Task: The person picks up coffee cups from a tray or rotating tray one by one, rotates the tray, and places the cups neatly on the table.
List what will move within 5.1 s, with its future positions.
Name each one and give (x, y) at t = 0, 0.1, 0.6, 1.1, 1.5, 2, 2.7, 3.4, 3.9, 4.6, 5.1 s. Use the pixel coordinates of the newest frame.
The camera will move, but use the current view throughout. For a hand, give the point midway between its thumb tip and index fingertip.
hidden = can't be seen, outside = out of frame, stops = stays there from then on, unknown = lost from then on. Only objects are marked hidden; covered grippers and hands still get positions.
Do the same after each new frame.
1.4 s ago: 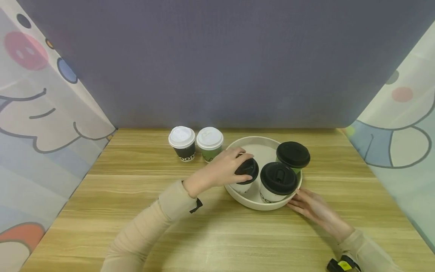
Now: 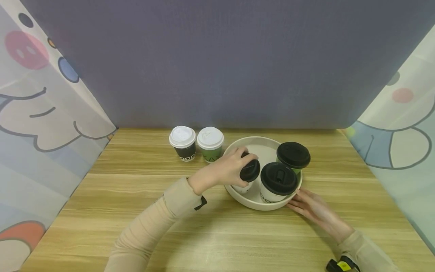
white coffee cup with black lid: (243, 174) (243, 172) (238, 162) (227, 157) (212, 154) (198, 156) (183, 160) (176, 163) stops
left hand: (254, 174) (254, 172) (247, 162) (233, 156) (217, 153) (201, 154) (185, 158) (178, 161) stops

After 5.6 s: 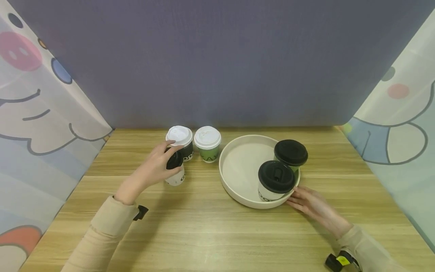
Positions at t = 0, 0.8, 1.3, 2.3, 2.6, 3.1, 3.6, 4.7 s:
white coffee cup with black lid: (275, 181) (275, 181) (275, 181) (272, 182) (269, 182) (264, 182) stops
green coffee cup with black lid: (290, 156) (290, 156) (290, 156) (290, 160) (290, 163) (290, 167) stops
left hand: (180, 159) (220, 181) (239, 196) (241, 200) (236, 196) (230, 192) (236, 196) (243, 200)
right hand: (295, 189) (300, 181) (305, 176) (305, 177) (302, 181) (301, 186) (302, 180) (302, 177)

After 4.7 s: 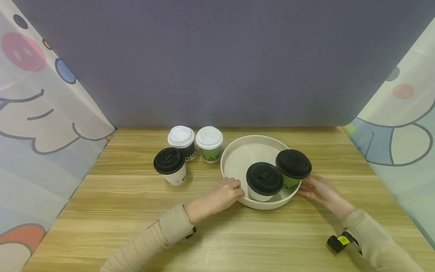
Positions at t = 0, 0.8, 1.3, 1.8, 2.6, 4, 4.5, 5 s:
white coffee cup with black lid: (263, 183) (254, 180) (250, 178) (247, 177) (246, 177) (241, 173) stops
green coffee cup with black lid: (292, 169) (288, 176) (285, 178) (283, 180) (282, 181) (277, 182) stops
left hand: (244, 200) (232, 192) (227, 187) (225, 183) (229, 192) (227, 184) (221, 173) (224, 160)
right hand: (304, 178) (300, 187) (301, 191) (298, 193) (303, 181) (300, 183) (301, 183) (304, 183)

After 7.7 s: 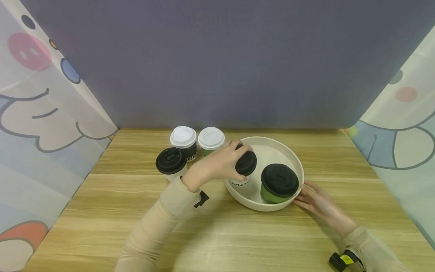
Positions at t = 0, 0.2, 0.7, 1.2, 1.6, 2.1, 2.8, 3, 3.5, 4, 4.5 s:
white coffee cup with black lid: (241, 165) (237, 161) (225, 157) (212, 157) (207, 162) (207, 165) stops
left hand: (250, 167) (246, 162) (233, 157) (218, 157) (214, 160) (214, 165) (213, 166) (212, 166) (212, 165) (212, 164) (228, 169)

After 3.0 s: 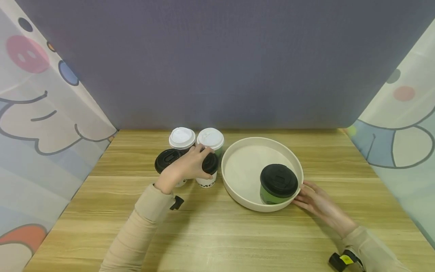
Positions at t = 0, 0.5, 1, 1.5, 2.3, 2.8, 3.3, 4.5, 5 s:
green coffee cup with black lid: (277, 184) (277, 184) (277, 184) (277, 184) (277, 184) (277, 184) (274, 184) (263, 183) (263, 184)
left hand: (211, 167) (211, 166) (211, 165) (227, 170) (249, 200) (252, 206) (246, 202) (233, 194) (238, 199)
right hand: (303, 185) (303, 186) (303, 186) (301, 186) (302, 175) (307, 172) (306, 175) (303, 186) (302, 182)

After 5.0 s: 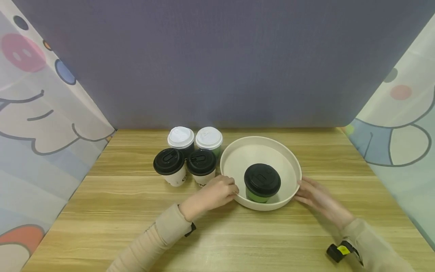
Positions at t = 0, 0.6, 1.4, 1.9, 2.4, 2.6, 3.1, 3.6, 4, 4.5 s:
green coffee cup with black lid: (262, 183) (261, 183) (254, 181) (255, 181) (255, 181) (255, 181) (255, 181) (255, 182) (254, 181) (251, 179)
left hand: (236, 198) (240, 199) (232, 193) (232, 180) (247, 172) (255, 173) (269, 183) (270, 188) (268, 188) (265, 185)

